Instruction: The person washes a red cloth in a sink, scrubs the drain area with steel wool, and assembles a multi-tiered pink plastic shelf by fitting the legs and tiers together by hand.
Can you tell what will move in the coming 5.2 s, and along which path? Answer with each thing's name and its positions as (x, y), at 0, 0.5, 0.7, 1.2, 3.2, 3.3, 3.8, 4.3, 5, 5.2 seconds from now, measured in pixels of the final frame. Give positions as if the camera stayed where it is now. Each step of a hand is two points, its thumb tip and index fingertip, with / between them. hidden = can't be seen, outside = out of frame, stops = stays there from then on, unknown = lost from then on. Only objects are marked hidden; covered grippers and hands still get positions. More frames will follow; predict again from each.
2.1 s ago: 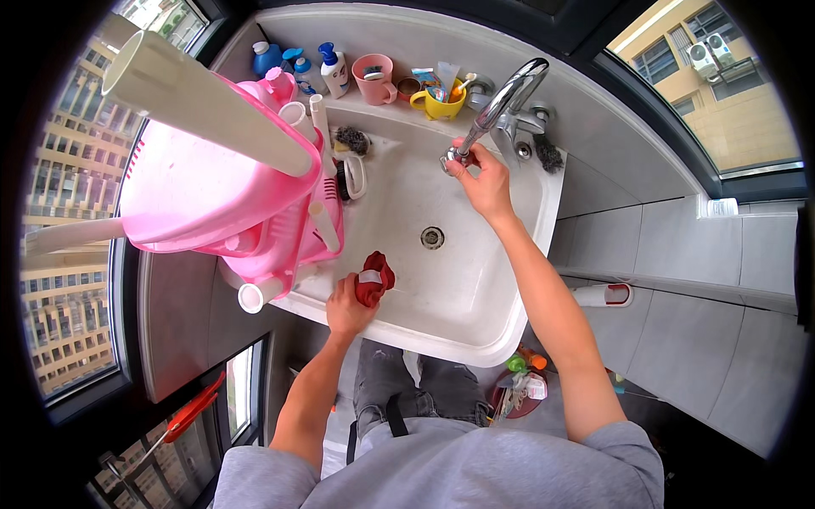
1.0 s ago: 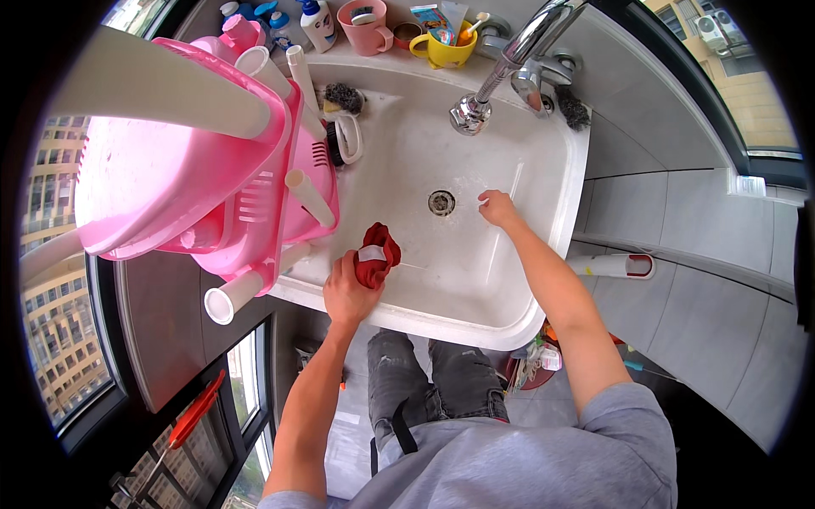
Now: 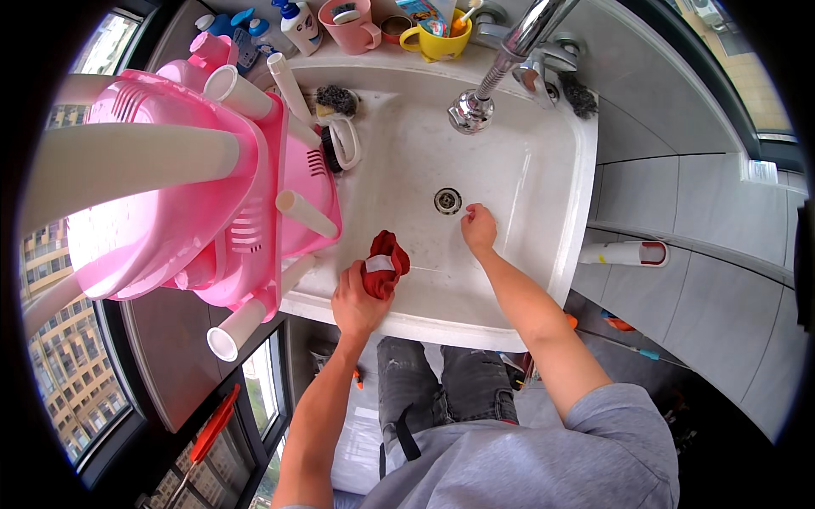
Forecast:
red cloth: (385, 263) (386, 265) (387, 265) (387, 265) (386, 265) (388, 265) (383, 265) (389, 255) (357, 221) (339, 198)
small dark bit of debris: hidden hidden hidden hidden hidden (452, 201) (473, 212) (494, 275) hidden hidden
left hand: (387, 283)/(363, 261) (387, 284)/(363, 262) (388, 284)/(365, 262) (388, 286)/(364, 262) (387, 287)/(363, 263) (389, 287)/(365, 262) (387, 286)/(362, 263) (391, 277)/(367, 249) (366, 247)/(341, 215) (347, 223)/(329, 197)
right hand: (470, 216)/(471, 209) (458, 209)/(460, 203) (457, 208)/(458, 203) (452, 209)/(452, 202) (453, 207)/(454, 209) (455, 202)/(455, 205) (480, 215)/(474, 220) (494, 284)/(493, 282) (491, 424)/(489, 425) (475, 425)/(473, 428)

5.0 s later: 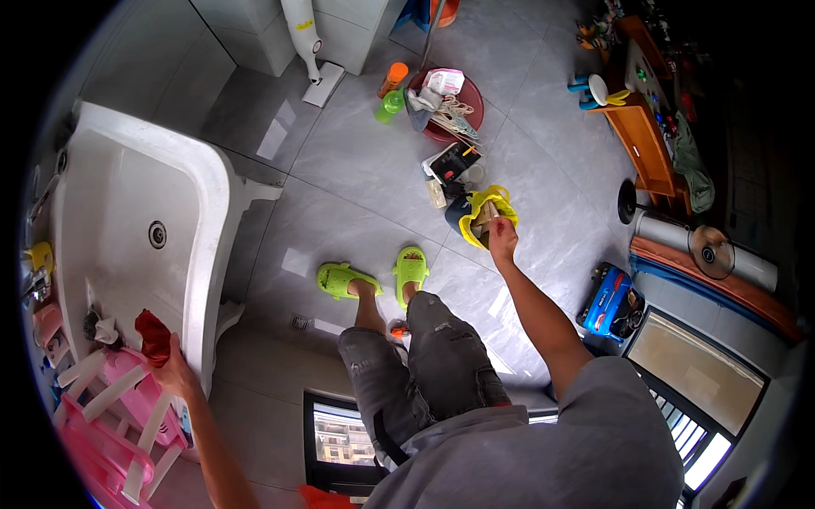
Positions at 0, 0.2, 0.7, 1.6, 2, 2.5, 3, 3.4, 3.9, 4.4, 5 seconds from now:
red cloth: (153, 337) (138, 347) (118, 364) (170, 309) (161, 255) (161, 211) (173, 242) (161, 247) (192, 240) (169, 228) (175, 250)
left hand: (172, 336)/(153, 348) (156, 345)/(144, 351) (136, 361)/(126, 364) (183, 310)/(158, 315) (173, 268)/(153, 269) (192, 373)/(182, 366) stops
right hand: (493, 218)/(495, 221) (504, 230)/(508, 234) (501, 238)/(504, 236) (176, 146)/(160, 129) (166, 260)/(176, 246) (174, 220)/(154, 201) (189, 243)/(173, 233) (177, 254)/(160, 241) (202, 242)/(186, 232) (182, 227)/(171, 216) (178, 258)/(174, 240)

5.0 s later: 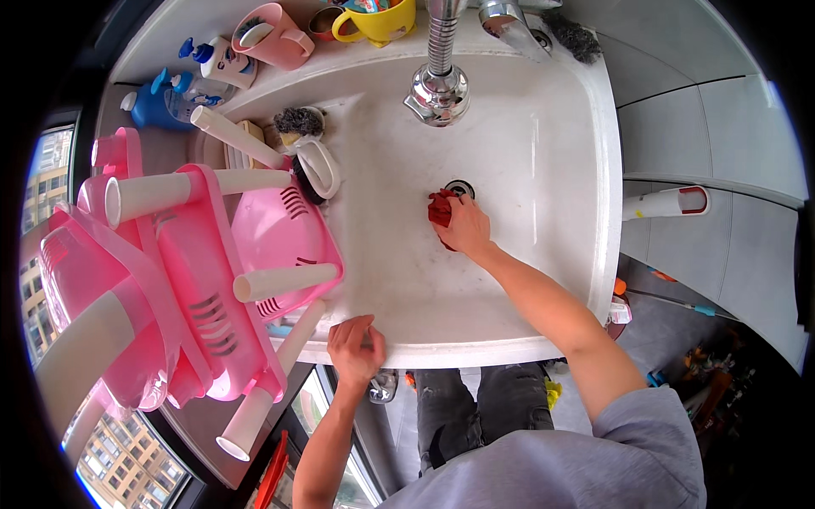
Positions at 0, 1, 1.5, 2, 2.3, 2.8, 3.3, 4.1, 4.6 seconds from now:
red cloth: (442, 211) (467, 191) (468, 207) (442, 215) (458, 190) (476, 227) (463, 257) (440, 273) (448, 262)
right hand: (438, 221)/(449, 204) (485, 200)/(480, 187) (479, 224)/(480, 207) (439, 229)/(446, 206) (476, 204)/(464, 177) (490, 238)/(472, 211) (470, 250)/(463, 243) (437, 260)/(434, 244) (580, 46)/(591, 22)

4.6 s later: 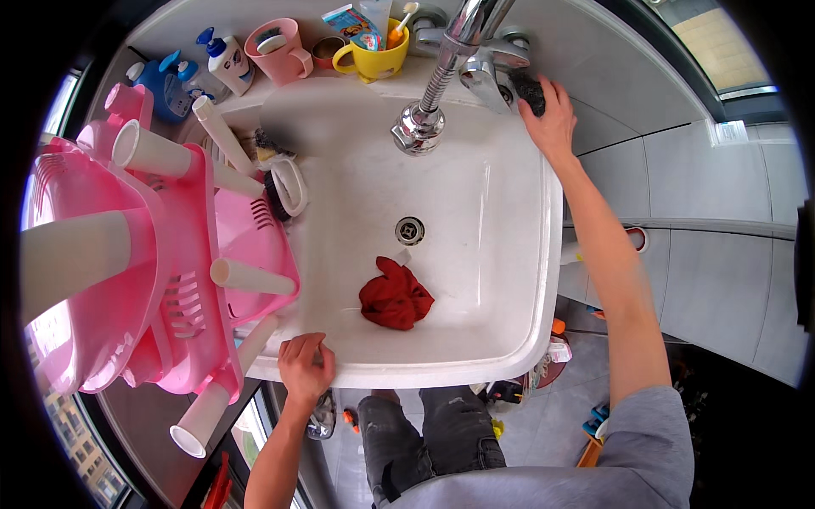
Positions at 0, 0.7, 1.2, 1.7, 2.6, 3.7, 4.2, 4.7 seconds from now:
steel wool scrubber: (530, 93) (421, 222) (421, 226) (412, 237) (405, 229) (397, 246) (423, 231) (402, 248)
right hand: (536, 103)/(549, 82) (428, 236)/(414, 216) (426, 239)/(422, 222) (403, 249)/(421, 231) (418, 247)/(402, 240) (389, 264)/(396, 245) (439, 241)/(424, 231) (400, 267)/(401, 239)

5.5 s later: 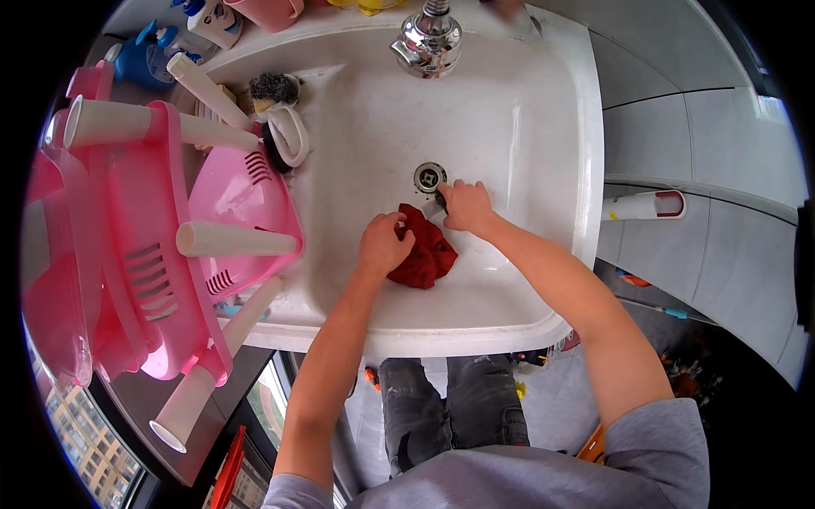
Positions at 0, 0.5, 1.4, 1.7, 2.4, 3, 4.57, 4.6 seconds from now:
red cloth: (423, 249) (427, 253) (427, 253) (425, 251) (427, 256) (426, 252) (413, 264) (413, 264)
steel wool scrubber: (442, 200) (428, 175) (429, 186) (430, 174) (427, 204) (463, 182) (473, 196) (473, 196)
left hand: (409, 233)/(404, 219) (419, 237)/(413, 225) (418, 237)/(413, 229) (417, 236)/(412, 228) (419, 239)/(414, 230) (418, 237)/(411, 225) (394, 87)/(411, 88) (392, 90)/(409, 91)
right hand: (455, 214)/(447, 188) (417, 195)/(437, 176) (444, 193)/(420, 185) (450, 177)/(423, 166) (436, 223)/(437, 208) (467, 205)/(466, 167) (399, 34)/(388, 6) (396, 36)/(387, 13)

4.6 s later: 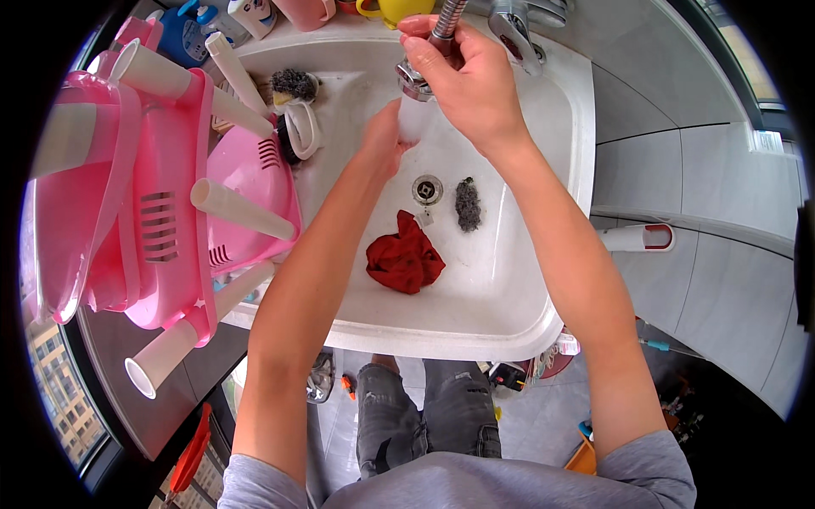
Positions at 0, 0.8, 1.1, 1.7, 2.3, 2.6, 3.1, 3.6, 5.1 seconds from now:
steel wool scrubber: (467, 205) (467, 205) (467, 205) (460, 197) (450, 204) (459, 190) (468, 192) (423, 189) (415, 207)
left hand: (404, 101)/(419, 104) (414, 127)/(428, 132) (387, 141)/(400, 142) (415, 243)/(407, 229) (408, 242)/(402, 229) (413, 242)/(407, 230) (413, 251)/(407, 237) stops
right hand: (414, 47)/(409, 27) (414, 97)/(419, 65) (478, 61)/(472, 54) (451, 214)/(472, 182) (456, 195)/(458, 192) (457, 198)/(464, 191) (466, 195)/(472, 188) (435, 199)/(431, 183) (417, 220)/(427, 212)

